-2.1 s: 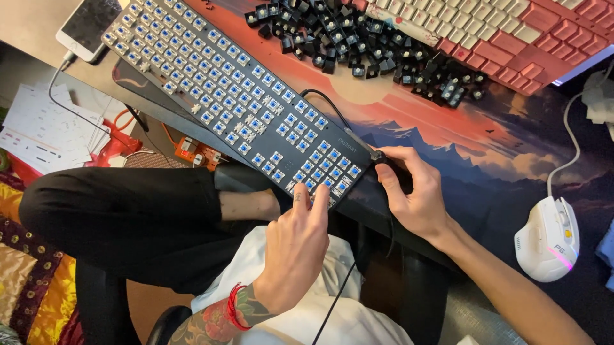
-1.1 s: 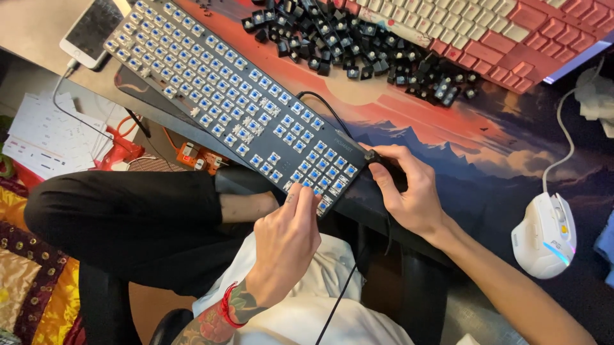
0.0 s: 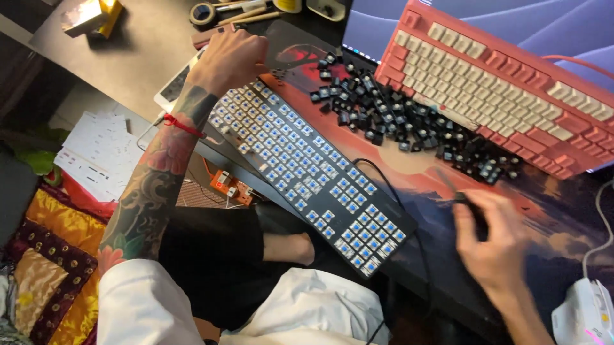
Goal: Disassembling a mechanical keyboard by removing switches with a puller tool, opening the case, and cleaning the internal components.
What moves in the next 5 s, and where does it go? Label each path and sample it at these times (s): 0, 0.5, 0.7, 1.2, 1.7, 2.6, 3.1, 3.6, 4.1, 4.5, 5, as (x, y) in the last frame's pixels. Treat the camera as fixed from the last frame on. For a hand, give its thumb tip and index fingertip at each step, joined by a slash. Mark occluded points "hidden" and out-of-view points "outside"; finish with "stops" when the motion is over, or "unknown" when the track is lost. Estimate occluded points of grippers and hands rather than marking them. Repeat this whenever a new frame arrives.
black keyboard with exposed blue switches: (309, 174) (305, 166) (296, 155) (387, 203) (378, 200) (381, 194) (379, 201) (382, 206) (377, 205) (375, 207) (356, 194)
black-handled screwdriver: (460, 198) (495, 205) stops
left hand: (263, 66)/(256, 61) (222, 26)/(226, 31) (210, 41)/(214, 29) (240, 61)/(250, 53) (289, 120)/(301, 90) (329, 223)/(387, 157) (327, 227)/(381, 165) (331, 228)/(383, 166) (329, 228)/(379, 171) (329, 226)/(377, 173) (325, 222)/(375, 163)
right hand: (462, 205)/(467, 195) (340, 250)/(379, 168) (319, 243)/(355, 165) (432, 289)/(458, 204) (394, 267)/(432, 182) (376, 262)/(392, 165) (378, 264)/(392, 174) (427, 300)/(481, 202) (444, 296)/(475, 205) (446, 298)/(481, 209) (512, 322)/(548, 274)

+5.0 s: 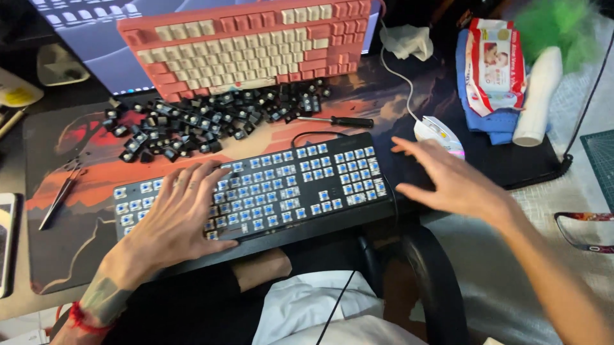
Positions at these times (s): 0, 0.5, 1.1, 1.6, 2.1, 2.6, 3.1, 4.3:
black keyboard with exposed blue switches: (254, 196) (261, 194) (265, 187) (256, 193) (250, 196) (250, 198) (256, 198) (243, 203)
left hand: (236, 246)/(225, 168) (264, 249)/(249, 160) (297, 229)/(287, 148) (292, 231)/(280, 150) (294, 232)/(280, 152) (297, 229)/(278, 154) (272, 236)/(263, 148) (254, 243)/(246, 165)
right hand: (400, 190)/(392, 140) (382, 214)/(399, 129) (374, 208)/(381, 121) (333, 221)/(311, 139) (333, 219)/(284, 150) (336, 222)/(297, 141) (352, 218)/(323, 138) (347, 136)/(341, 111)

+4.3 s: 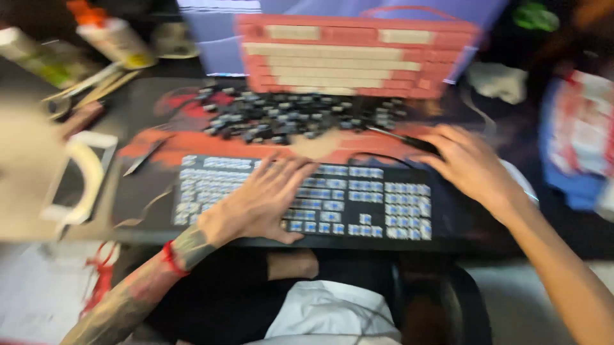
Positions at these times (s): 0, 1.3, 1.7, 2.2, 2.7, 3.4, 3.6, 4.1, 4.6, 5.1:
black keyboard with exposed blue switches: (303, 198) (299, 201) (296, 200) (247, 202) (240, 199) stops
black-handled screwdriver: (407, 141) (405, 205) (420, 162) (365, 194) (347, 204) (334, 202) (333, 202) (322, 214) (321, 208) (309, 211)
metal tweezers: (146, 156) (350, 225) (343, 231) (282, 236) (303, 229) (302, 229) (300, 229) (304, 229) (304, 229) hidden
left hand: (301, 239)/(315, 164) (345, 237)/(349, 223) (348, 246)/(335, 230) (275, 244)/(278, 230) (297, 249)/(294, 230) (299, 250)/(298, 230) (296, 249)/(297, 228) (289, 255)/(297, 228) (287, 261)/(297, 227) (290, 262)/(296, 227)
right hand: (415, 160)/(415, 135) (414, 209)/(414, 201) (453, 164)/(441, 152) (394, 192)/(378, 190) (345, 206)/(348, 200) (335, 202)/(336, 196) (334, 199)/(336, 197) (317, 228)/(321, 214) (313, 219)/(337, 200) (346, 214)/(311, 221)

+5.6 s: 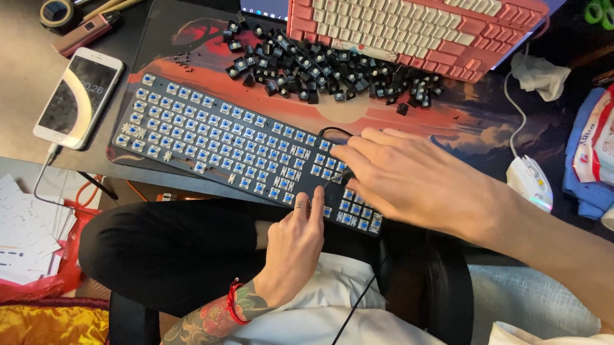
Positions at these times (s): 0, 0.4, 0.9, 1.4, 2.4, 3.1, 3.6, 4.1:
black-handled screwdriver: (346, 176) (336, 175) (333, 178) (333, 178) (329, 182) (337, 171) (332, 178) (329, 184)
left hand: (302, 219)/(316, 188) (303, 221)/(316, 189) (305, 223)/(316, 190) (310, 211)/(315, 193) (315, 203)/(315, 201) (319, 198)/(317, 194) stops
right hand: (352, 186)/(339, 156) (369, 175)/(349, 169) (364, 167)/(364, 174) (354, 176)/(369, 184) (358, 170)/(351, 162) (317, 180)/(355, 154) (364, 171)/(361, 180) (357, 179)/(346, 173)

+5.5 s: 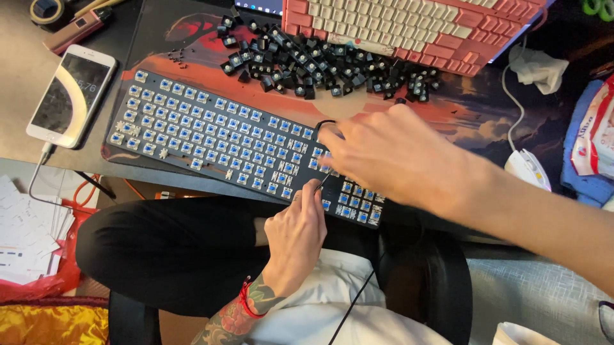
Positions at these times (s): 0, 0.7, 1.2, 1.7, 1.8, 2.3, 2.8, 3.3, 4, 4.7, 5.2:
black-handled screwdriver: (332, 170) (340, 158) (346, 162) (344, 162) (343, 162) (343, 161) (338, 162) (331, 163) (348, 158) (379, 147) (372, 116)
left hand: (317, 193)/(317, 185) (309, 200)/(311, 196) (307, 203)/(311, 189) (302, 209)/(315, 185) (301, 208)/(316, 185) (296, 207)/(314, 183) (297, 209)/(312, 185) (299, 209)/(316, 184) (302, 210)/(313, 185) (303, 208)/(314, 188) (310, 202)/(318, 187)
right hand: (325, 162)/(342, 143) (355, 158)/(365, 150) (359, 165)/(368, 156) (364, 163)/(368, 156) (359, 164)/(365, 155) (366, 154)/(372, 153) (349, 175)/(352, 176) (349, 168)/(298, 142) (359, 155)/(375, 154) (390, 142)/(390, 135) (391, 112)/(378, 115)

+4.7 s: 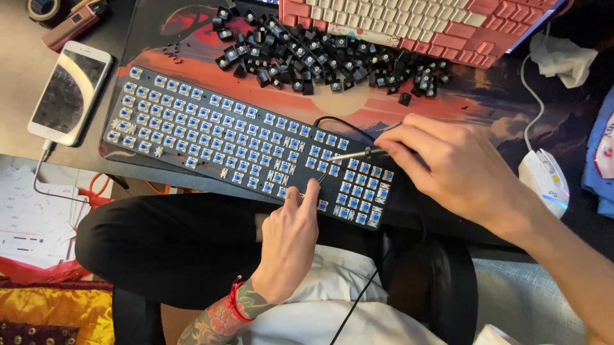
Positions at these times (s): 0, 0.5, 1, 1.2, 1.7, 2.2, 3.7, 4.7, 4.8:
black keyboard with exposed blue switches: (248, 149) (248, 149) (248, 149) (248, 149) (248, 149) (248, 149) (312, 144) (320, 151) (320, 150)
black-handled screwdriver: (370, 152) (370, 116) (368, 122) (368, 123) (370, 122) (369, 122) (436, 132) stops
metal tweezers: (318, 181) (321, 175) (321, 177) (321, 177) (322, 178) hidden (113, 77) (133, 102) (133, 102)
left hand: (298, 209)/(310, 189) (306, 203)/(314, 188) (321, 190)/(317, 189) (316, 193)/(317, 184) (316, 195)/(317, 188) (181, 92)/(183, 92) (123, 84)/(120, 72) (241, 186)/(255, 91) (243, 187)/(256, 93)
right hand: (385, 147)/(385, 139) (390, 112)/(378, 114) (387, 119)/(373, 120) (388, 119)/(376, 121) (388, 118)/(375, 119) (391, 112)/(376, 112) (353, 214)/(350, 121) (320, 208)/(297, 109) (320, 211)/(296, 108)

